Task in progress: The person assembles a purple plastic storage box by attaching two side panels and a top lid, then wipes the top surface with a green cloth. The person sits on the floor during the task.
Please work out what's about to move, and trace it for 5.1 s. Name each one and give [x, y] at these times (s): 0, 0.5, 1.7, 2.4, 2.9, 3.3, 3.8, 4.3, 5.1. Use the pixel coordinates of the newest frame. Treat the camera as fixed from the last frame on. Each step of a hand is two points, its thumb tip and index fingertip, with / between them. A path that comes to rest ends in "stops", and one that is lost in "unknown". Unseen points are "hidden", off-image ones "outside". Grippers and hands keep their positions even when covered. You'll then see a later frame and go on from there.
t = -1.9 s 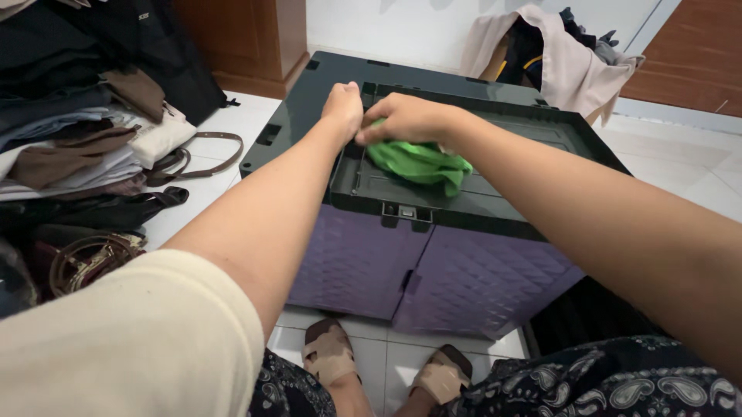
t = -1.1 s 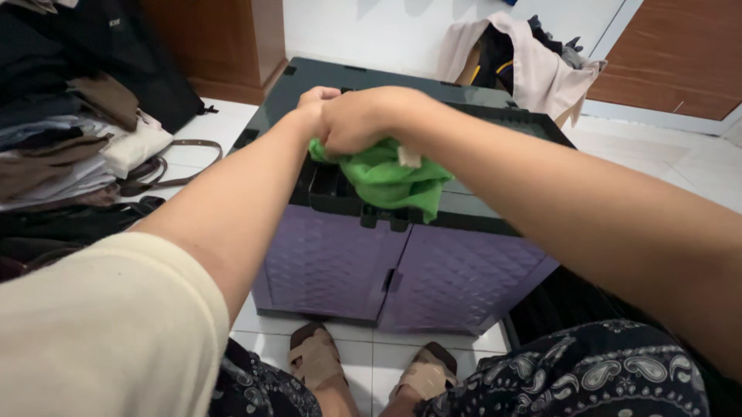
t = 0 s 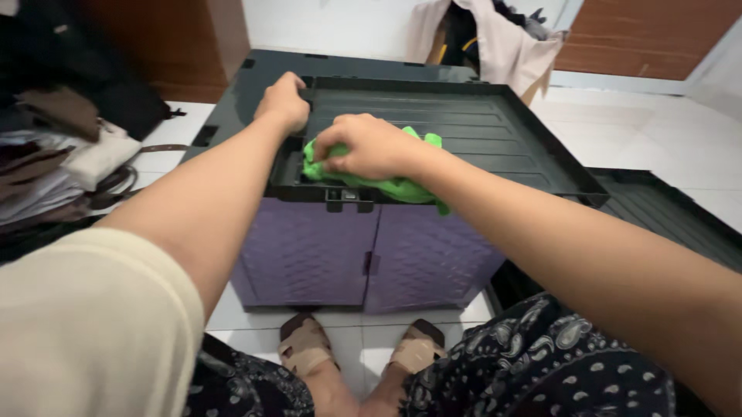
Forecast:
green cloth: [383, 174] [517, 158] [397, 177] [409, 177] [442, 195] [385, 223] [367, 228] [436, 213] [449, 194]
dark ribbed plastic panel: [435, 137] [409, 137] [416, 137] [421, 140] [415, 136] [434, 127] [419, 105] [354, 109] [363, 111]
left hand: [296, 105]/[297, 86] [310, 91]/[306, 74] [360, 204]/[372, 184] [370, 207]/[386, 185] [346, 216]/[350, 189] [370, 206]/[387, 188] [387, 177]/[393, 162] [439, 180]/[443, 172] [396, 169]/[390, 167]
right hand: [332, 171]/[326, 161] [481, 120]/[477, 113] [372, 214]/[388, 167] [405, 218]/[409, 171] [442, 211]/[454, 160] [374, 240]/[397, 191] [390, 220]/[412, 182] [441, 210]/[470, 183] [442, 203]/[455, 150]

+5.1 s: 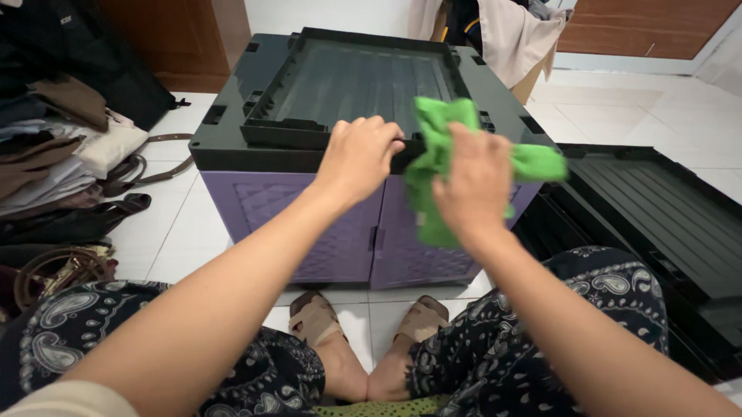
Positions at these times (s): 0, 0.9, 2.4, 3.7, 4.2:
green cloth: [452, 168] [426, 170] [449, 189] [381, 193] [446, 193]
dark ribbed plastic panel: [369, 87] [355, 87] [353, 89] [352, 77] [303, 90]
left hand: [400, 145]/[395, 143] [392, 142]/[388, 142] [365, 148]/[364, 126] [355, 157]/[344, 132] [365, 161]/[354, 139]
right hand: [445, 177]/[458, 124] [419, 159]/[426, 135] [441, 155]/[448, 132] [371, 164]/[364, 141] [437, 155]/[425, 140]

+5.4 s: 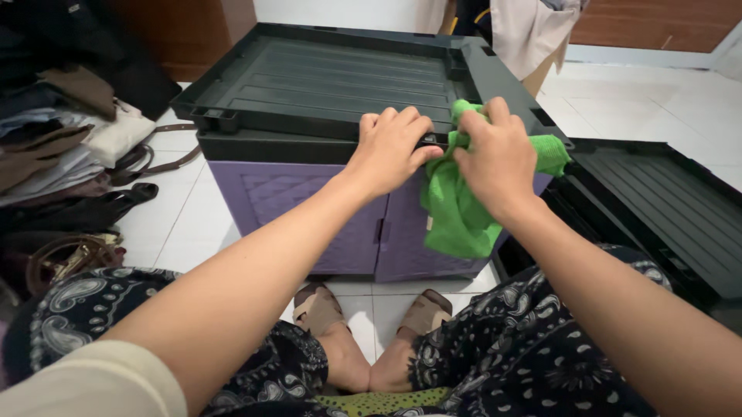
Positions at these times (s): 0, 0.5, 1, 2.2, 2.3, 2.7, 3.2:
green cloth: [470, 191] [452, 183] [469, 184] [458, 192] [439, 188] [442, 191] [441, 194]
dark ribbed plastic panel: [336, 79] [338, 80] [330, 82] [362, 89] [366, 88] [364, 90] [390, 92]
left hand: [438, 153]/[427, 132] [437, 152]/[427, 132] [440, 148]/[432, 130] [407, 131]/[403, 130] [407, 130]/[403, 131] [415, 131]/[411, 133] [435, 138]/[436, 136]
right hand: [459, 153]/[464, 134] [461, 136]/[472, 128] [469, 144]/[484, 125] [476, 152]/[494, 124] [446, 157]/[456, 131] [455, 170]/[459, 147] [461, 148]/[477, 139]

